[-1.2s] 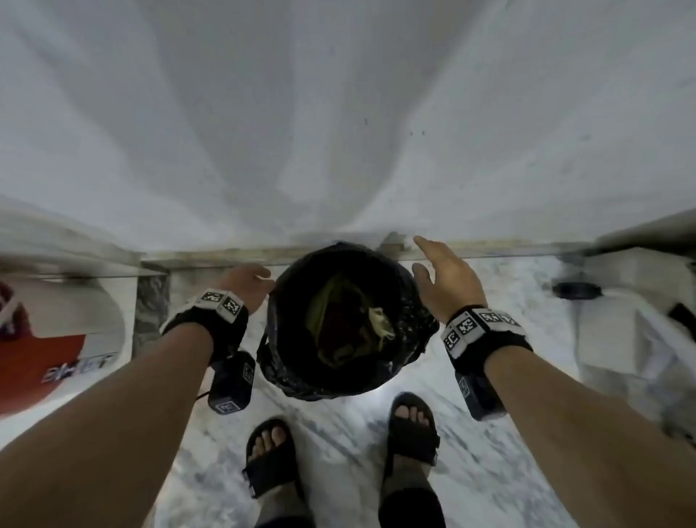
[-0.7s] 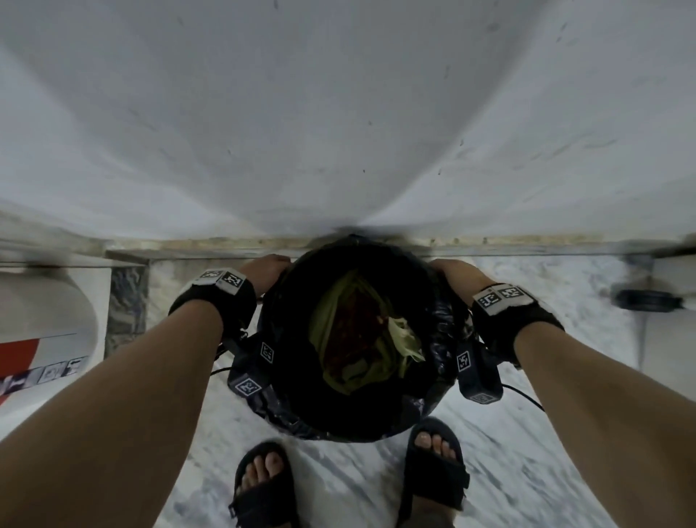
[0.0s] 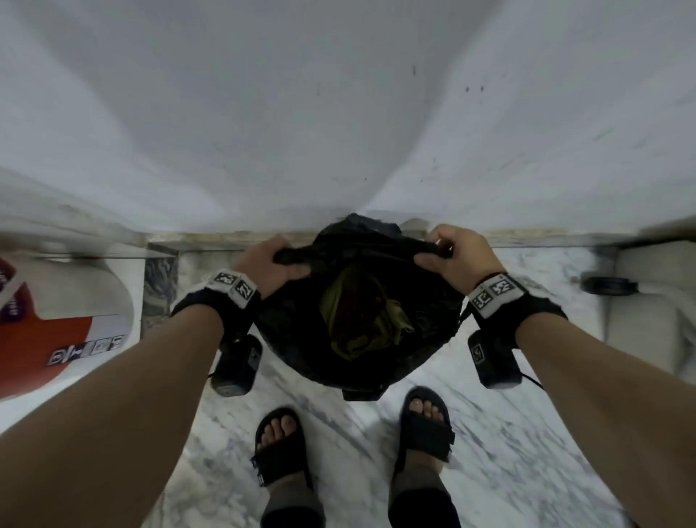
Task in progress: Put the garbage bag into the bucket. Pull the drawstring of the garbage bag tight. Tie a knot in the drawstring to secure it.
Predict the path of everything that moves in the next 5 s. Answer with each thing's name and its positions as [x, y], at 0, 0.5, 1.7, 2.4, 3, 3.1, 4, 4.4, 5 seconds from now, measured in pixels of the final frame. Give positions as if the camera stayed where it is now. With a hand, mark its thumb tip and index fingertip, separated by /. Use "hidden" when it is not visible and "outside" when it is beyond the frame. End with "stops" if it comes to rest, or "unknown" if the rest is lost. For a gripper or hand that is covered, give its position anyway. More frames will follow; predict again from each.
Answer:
black drawstring garbage bag: [360, 308] [359, 333] [375, 305] [373, 327] [368, 306] [372, 301] [376, 317] [372, 316] [378, 320]
left hand: [309, 266]/[298, 262] [210, 324]/[208, 330] [278, 229]/[289, 222] [322, 278]/[324, 274] [277, 287]/[276, 290] [277, 279]/[278, 285] [311, 267]/[324, 250] [306, 250]/[323, 242] [357, 263]/[352, 249]
right hand: [419, 259]/[429, 252] [502, 318]/[488, 310] [499, 190]/[476, 191] [425, 280]/[443, 285] [445, 275]/[466, 281] [444, 261]/[464, 271] [442, 259]/[449, 249] [434, 301]/[436, 308] [425, 224]/[417, 256]

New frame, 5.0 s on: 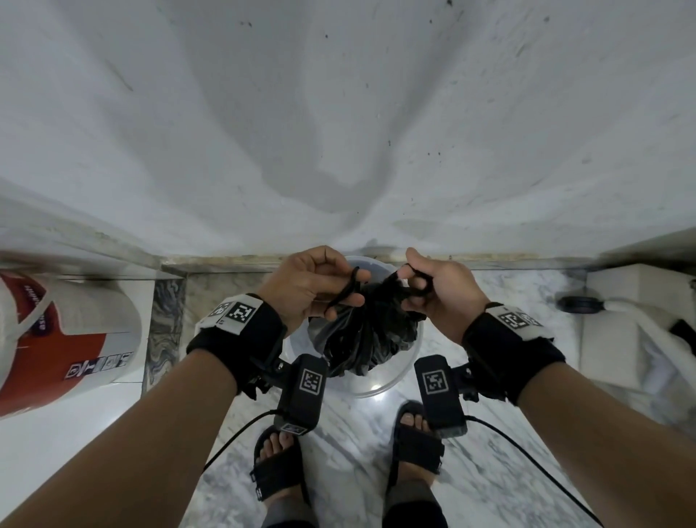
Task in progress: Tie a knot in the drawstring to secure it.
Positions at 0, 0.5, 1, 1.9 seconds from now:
left hand: [351, 281]/[346, 269] [370, 270]/[377, 276] [359, 276]/[360, 279] [315, 278]/[307, 283]
right hand: [406, 250]/[399, 275] [399, 286]/[377, 266] [376, 290]/[382, 290] [413, 291]/[426, 294]

